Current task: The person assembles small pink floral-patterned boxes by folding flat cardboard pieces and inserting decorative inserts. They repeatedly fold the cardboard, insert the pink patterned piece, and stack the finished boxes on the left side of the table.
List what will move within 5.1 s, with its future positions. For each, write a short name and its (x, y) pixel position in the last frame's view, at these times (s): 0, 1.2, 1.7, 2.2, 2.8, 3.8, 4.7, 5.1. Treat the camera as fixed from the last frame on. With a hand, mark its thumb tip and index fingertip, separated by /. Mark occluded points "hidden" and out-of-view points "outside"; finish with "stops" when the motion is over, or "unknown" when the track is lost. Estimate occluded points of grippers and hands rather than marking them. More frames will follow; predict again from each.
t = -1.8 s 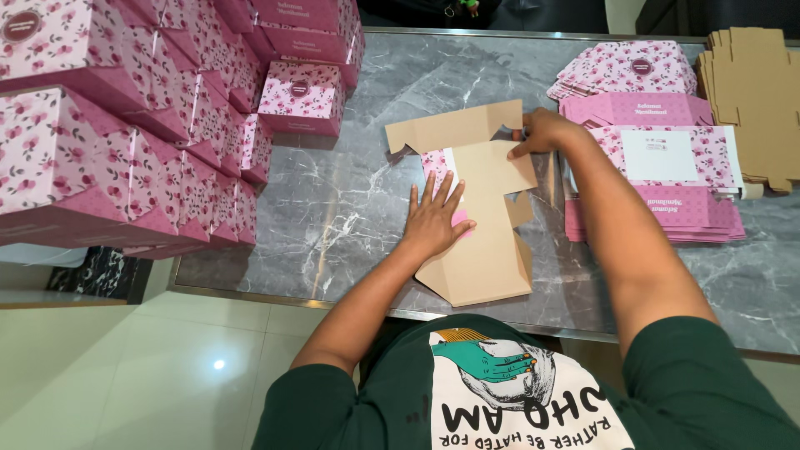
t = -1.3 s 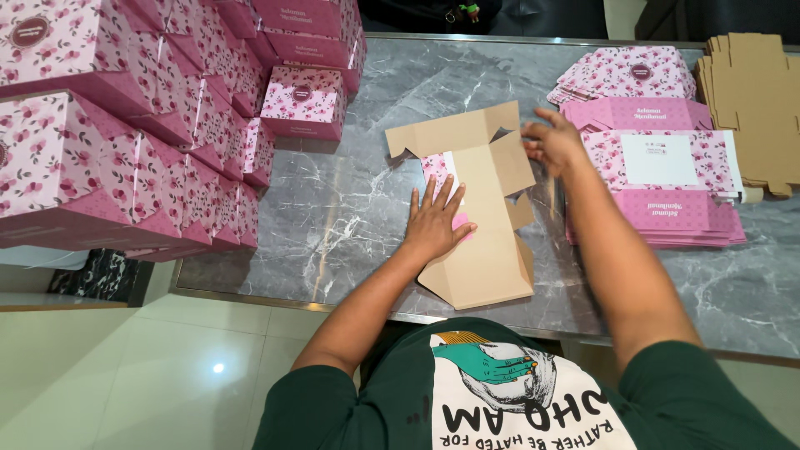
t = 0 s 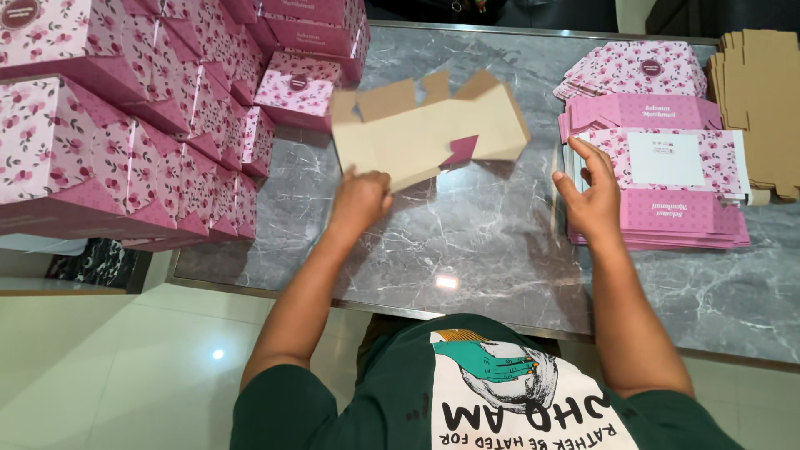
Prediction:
pink floral cardboard box: (428, 131) (465, 146) (462, 144) (459, 148) (458, 185) (460, 173) (455, 176) (480, 139)
left hand: (389, 194)/(383, 189) (468, 162)/(480, 163) (482, 173)/(499, 173) (466, 145)/(482, 161) (469, 241)/(483, 204) (481, 196)/(484, 189) (495, 209)/(502, 195) (482, 152)/(484, 143)
right hand: (558, 177)/(572, 141) (500, 231)/(494, 208) (507, 215)/(507, 193) (509, 210)/(508, 187) (540, 174)/(542, 150) (542, 203)/(547, 200) (522, 204)/(525, 191) (515, 212)/(520, 195)

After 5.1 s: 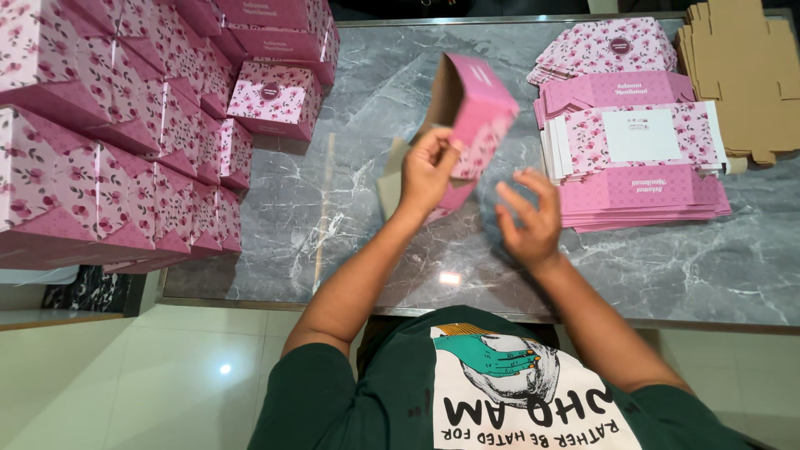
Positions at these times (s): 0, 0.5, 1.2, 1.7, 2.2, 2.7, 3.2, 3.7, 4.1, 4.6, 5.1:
pink floral cardboard box: (456, 131) (458, 134) (458, 156) (468, 171) (465, 179) (465, 183) (480, 153) (486, 133) (491, 124) (472, 126) (479, 127)
left hand: (460, 145)/(461, 136) (443, 147)/(452, 129) (422, 137)/(444, 140) (460, 163)/(485, 172) (468, 169)/(485, 179) (466, 172)/(487, 172) (415, 188)/(428, 173) (449, 188)/(451, 177) (448, 184)/(453, 177) (450, 155)/(447, 146) (466, 163)/(464, 151)
right hand: (498, 203)/(500, 185) (474, 210)/(483, 188) (492, 201)/(484, 192) (486, 189)/(483, 176) (489, 190)/(490, 183) (494, 181)/(495, 168) (552, 149)/(567, 130) (482, 209)/(461, 175) (500, 176)/(486, 154) (504, 154)/(509, 153) (498, 161)/(498, 158)

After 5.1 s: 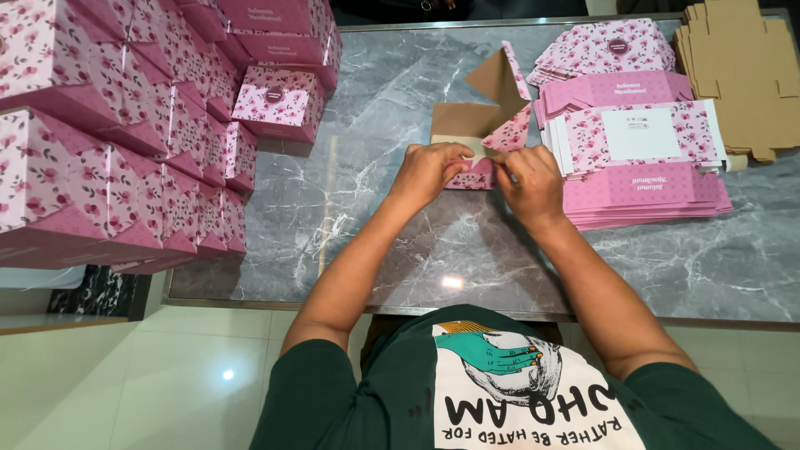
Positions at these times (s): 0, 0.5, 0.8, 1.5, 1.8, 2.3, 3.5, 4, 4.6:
pink floral cardboard box: (481, 130) (481, 133) (477, 133) (471, 196) (464, 182) (460, 191) (460, 189) (485, 182) (452, 198)
left hand: (468, 166)/(467, 154) (470, 173)/(465, 166) (477, 176)/(473, 163) (418, 200)/(419, 194) (401, 185)/(403, 182) (414, 186)/(418, 175) (416, 187)/(422, 179) (451, 225)/(441, 181) (428, 229)/(399, 161)
right hand: (500, 164)/(500, 161) (495, 173)/(495, 170) (489, 170)/(489, 166) (499, 217)/(497, 161) (494, 202)/(516, 164) (486, 200)/(501, 170) (486, 200)/(504, 176) (516, 208)/(534, 180) (485, 228)/(499, 208)

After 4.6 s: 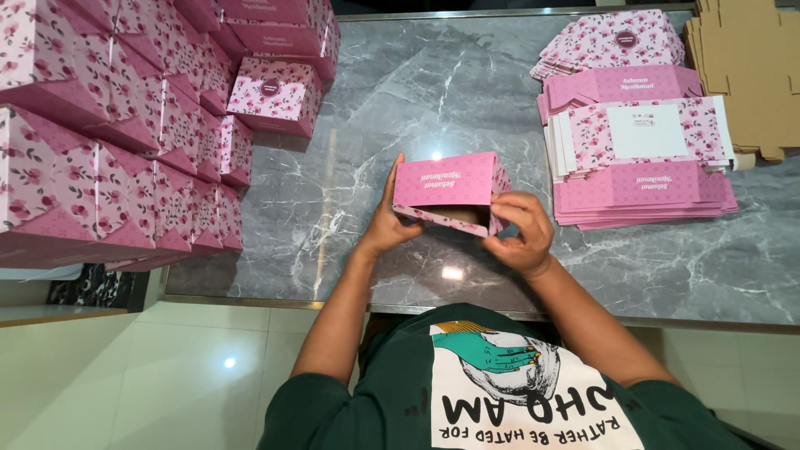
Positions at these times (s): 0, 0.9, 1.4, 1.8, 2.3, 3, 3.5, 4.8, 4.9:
pink floral cardboard box: (450, 194) (451, 178) (452, 180) (436, 195) (374, 188) (276, 82) (262, 82) stops
left hand: (426, 225)/(397, 156) (417, 195)/(405, 148) (416, 193)/(407, 151) (393, 178)/(393, 146) (324, 152)/(325, 139) (289, 115)/(248, 93) (299, 121)/(240, 109) (475, 172)/(476, 149) (470, 171)/(473, 149)
right hand: (483, 224)/(497, 205) (493, 197)/(500, 168) (493, 192)/(501, 163) (472, 196)/(475, 170) (411, 202)/(414, 155) (305, 83)/(331, 75) (339, 107)/(344, 97) (591, 196)/(598, 191) (604, 182)/(603, 180)

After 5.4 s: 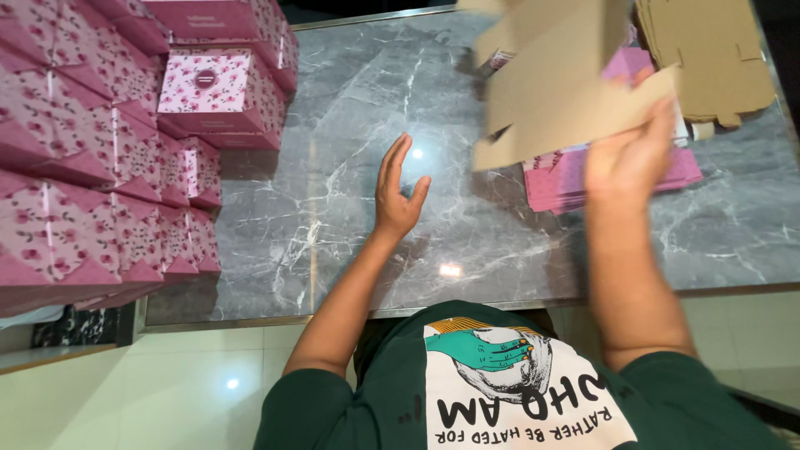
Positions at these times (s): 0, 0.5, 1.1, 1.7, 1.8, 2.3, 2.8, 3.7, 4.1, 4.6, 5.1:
pink floral cardboard box blank: (562, 81) (444, 141) (438, 141) (435, 141) (433, 141) (419, 177) (432, 178) (431, 167) (427, 163) (406, 192) (406, 203)
left hand: (429, 176)/(411, 141) (415, 265)/(420, 210) (401, 195)/(392, 199) (404, 205)/(392, 191) (401, 205)/(389, 193) (380, 246)/(380, 238) (361, 177)/(366, 177) (454, 163)/(428, 123) (348, 168)/(324, 143) (316, 188)/(308, 170) (419, 244)/(414, 200)
right hand: (672, 103)/(659, 74) (529, 207)/(523, 196) (461, 237)/(467, 201) (447, 240)/(456, 194) (461, 236)/(474, 190) (491, 246)/(490, 211) (496, 230)/(493, 190) (484, 181)/(505, 152) (465, 209)/(469, 180) (480, 150)/(488, 117) (488, 129)/(485, 124)

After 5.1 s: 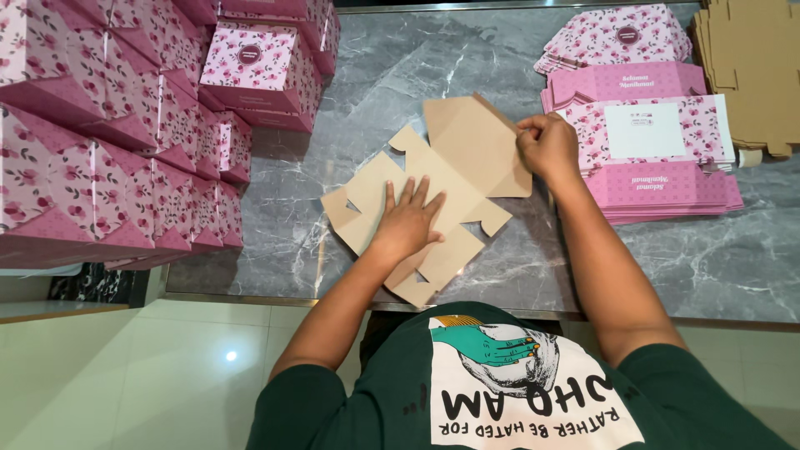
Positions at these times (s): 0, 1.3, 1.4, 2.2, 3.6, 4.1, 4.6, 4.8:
pink floral cardboard box blank: (431, 198) (441, 179) (440, 183) (432, 164) (455, 150) stops
left hand: (440, 240)/(440, 195) (451, 243)/(441, 194) (453, 252)/(442, 199) (350, 177)/(347, 156) (363, 183)/(355, 173) (377, 191)/(379, 162) (447, 180)/(438, 149) (420, 172)/(412, 127)
right hand: (525, 132)/(523, 127) (537, 157)/(521, 126) (540, 162)/(525, 132) (548, 188)/(553, 170) (488, 176)/(478, 157) (437, 213)/(433, 187) (502, 176)/(513, 141) (522, 190)/(527, 169)

